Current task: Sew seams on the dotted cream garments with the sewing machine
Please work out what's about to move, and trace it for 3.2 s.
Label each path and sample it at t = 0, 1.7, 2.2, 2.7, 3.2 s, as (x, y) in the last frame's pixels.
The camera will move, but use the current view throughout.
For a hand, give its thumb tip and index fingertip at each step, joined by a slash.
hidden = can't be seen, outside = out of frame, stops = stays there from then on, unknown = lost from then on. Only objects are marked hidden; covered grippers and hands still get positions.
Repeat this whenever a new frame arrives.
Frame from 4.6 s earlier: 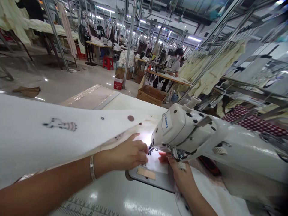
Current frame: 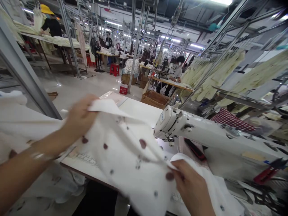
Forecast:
dotted cream garment: (124, 153) (117, 171) (113, 170) (111, 157) (110, 157)
rounded cream pocket piece: (209, 186) (209, 186) (183, 177) (151, 190) (149, 189)

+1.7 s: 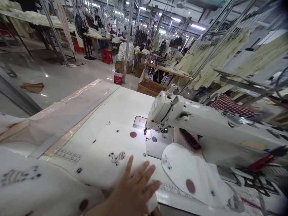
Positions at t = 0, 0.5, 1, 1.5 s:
dotted cream garment: (104, 168) (96, 169) (95, 154) (94, 154)
rounded cream pocket piece: (194, 177) (176, 170) (143, 181) (140, 180)
left hand: (151, 202)/(161, 180) (157, 188)/(156, 155) (129, 166)/(131, 155) (135, 174)/(141, 155)

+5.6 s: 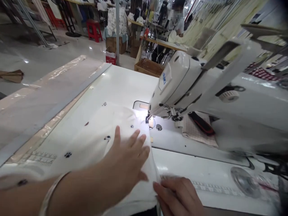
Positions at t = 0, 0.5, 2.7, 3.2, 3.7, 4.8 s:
dotted cream garment: (92, 153) (94, 153) (96, 139) (98, 133) (95, 126) (103, 157)
rounded cream pocket piece: (133, 162) (135, 158) (129, 157) (130, 154) (126, 138) hidden
left hand: (150, 168)/(148, 145) (144, 187)/(149, 157) (152, 150)/(148, 126) (152, 152)/(149, 127) (139, 146)/(144, 127) (133, 108)/(135, 110)

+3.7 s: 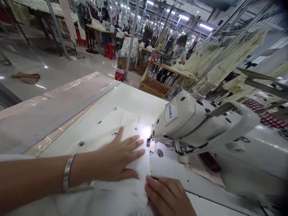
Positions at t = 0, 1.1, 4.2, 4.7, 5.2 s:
dotted cream garment: (97, 144) (97, 182) (93, 164) (103, 158) (105, 163)
left hand: (139, 175)/(146, 151) (137, 130)/(139, 131) (142, 171)/(141, 153) (151, 176)/(150, 151) (163, 207)/(158, 175)

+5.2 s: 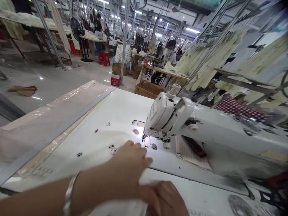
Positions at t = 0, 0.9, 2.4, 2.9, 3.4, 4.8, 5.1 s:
dotted cream garment: (106, 156) (105, 156) (89, 167) hidden outside (87, 186) (84, 189)
left hand: (156, 186)/(151, 163) (138, 201)/(150, 175) (130, 173)/(128, 172) unknown
right hand: (152, 195)/(145, 196) (147, 197)/(143, 189) unknown

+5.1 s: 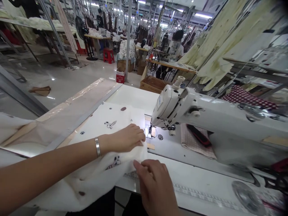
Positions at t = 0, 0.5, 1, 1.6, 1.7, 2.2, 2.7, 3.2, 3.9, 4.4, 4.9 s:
dotted cream garment: (104, 165) (105, 164) (106, 163) (106, 147) (106, 142) (113, 131) (115, 129) (115, 139) (115, 134) (117, 134) (103, 132)
left hand: (142, 143)/(142, 144) (143, 144)/(142, 144) (145, 142)/(142, 143) (141, 155)/(147, 145) (142, 151)/(147, 140) (146, 144)/(150, 135) (146, 143)/(150, 134) (145, 146)/(150, 135) (145, 144)/(148, 137) (147, 130)/(146, 127) (138, 145)/(142, 135)
right hand: (144, 173)/(133, 164) (149, 175)/(143, 177) (146, 174)/(137, 168) (152, 166)/(145, 170) (152, 160)/(145, 163) (151, 153)/(146, 153) (150, 153)/(146, 152) (153, 151)/(149, 153) (152, 150)/(147, 151) (152, 138)/(148, 136) (106, 154)/(97, 142)

